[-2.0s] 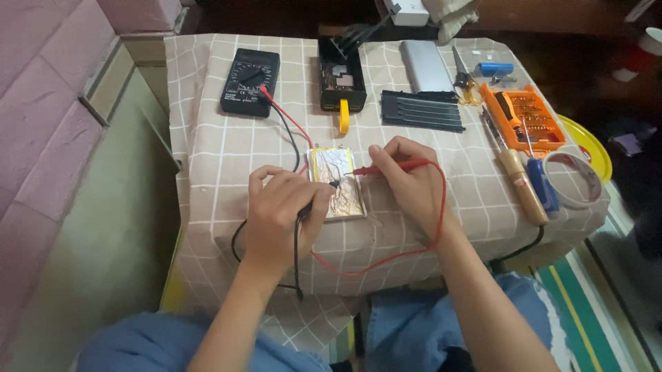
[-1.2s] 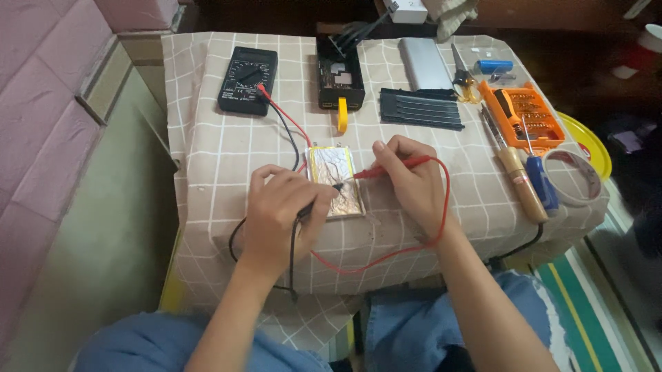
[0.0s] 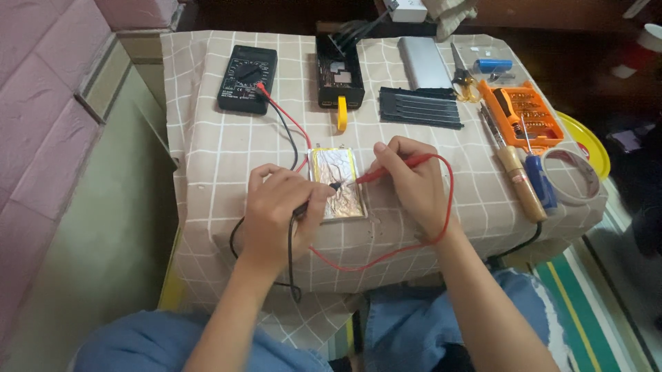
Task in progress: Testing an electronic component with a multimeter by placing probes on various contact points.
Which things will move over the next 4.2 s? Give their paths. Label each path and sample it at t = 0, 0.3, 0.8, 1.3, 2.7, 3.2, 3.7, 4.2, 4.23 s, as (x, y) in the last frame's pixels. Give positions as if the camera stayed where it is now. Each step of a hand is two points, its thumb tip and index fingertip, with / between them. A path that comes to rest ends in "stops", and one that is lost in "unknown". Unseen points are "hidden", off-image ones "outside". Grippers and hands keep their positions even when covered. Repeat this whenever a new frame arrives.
black multimeter probe: (316, 199) (319, 205) (313, 201) (313, 186) (322, 195) stops
silver pouch battery with yellow edges: (337, 184) (337, 184) (337, 184) (330, 173) stops

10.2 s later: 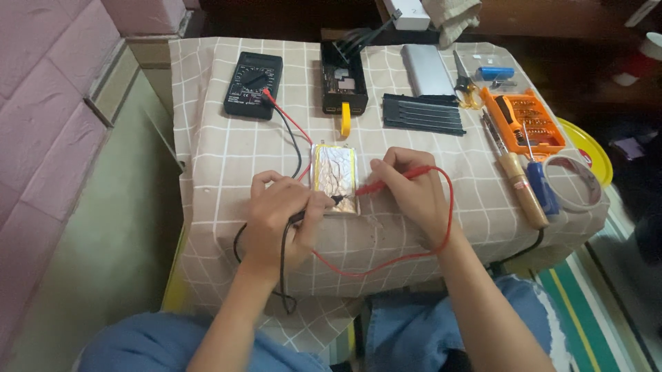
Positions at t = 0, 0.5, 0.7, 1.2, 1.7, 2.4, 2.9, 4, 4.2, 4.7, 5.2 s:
left hand: (326, 190)/(329, 210) (321, 191)/(328, 209) (325, 188)/(330, 209) (318, 181)/(325, 207) (313, 180)/(325, 205) (316, 181)/(328, 208) (320, 182)/(328, 206) (319, 185)/(329, 209) (314, 181)/(326, 206) (316, 180)/(327, 207) (309, 177)/(322, 210)
right hand: (368, 160)/(379, 183) (374, 159)/(384, 185) (372, 157)/(381, 186) (368, 158)/(379, 187) (367, 161)/(378, 185) (373, 164)/(386, 189) (372, 167)/(383, 189) (373, 166)/(385, 190) (374, 162)/(385, 188) (375, 149)/(382, 193) (373, 150)/(376, 192)

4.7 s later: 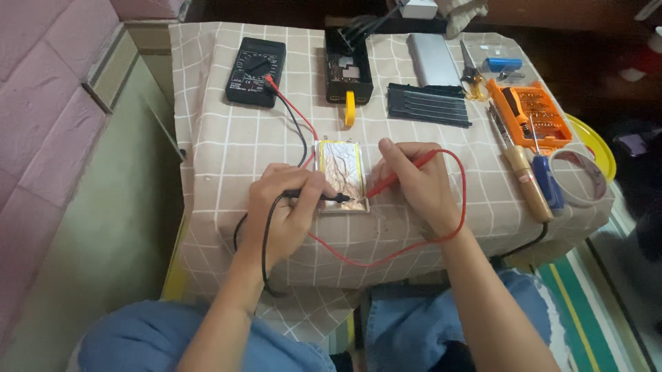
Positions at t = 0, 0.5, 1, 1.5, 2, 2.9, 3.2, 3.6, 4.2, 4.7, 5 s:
left hand: (321, 171)/(331, 199) (313, 167)/(326, 201) (316, 165)/(330, 197) (319, 166)/(330, 198) (316, 168)/(329, 202) (315, 163)/(329, 197) (314, 162)/(328, 191) (309, 162)/(323, 194) stops
right hand: (381, 140)/(386, 185) (378, 141)/(380, 184) (377, 146)/(382, 183) (368, 149)/(377, 187) (368, 147)/(382, 185) (371, 149)/(383, 186) (372, 146)/(385, 186) (372, 146)/(385, 186) (369, 154)/(385, 185) (368, 158)/(383, 188) (371, 161)/(383, 189)

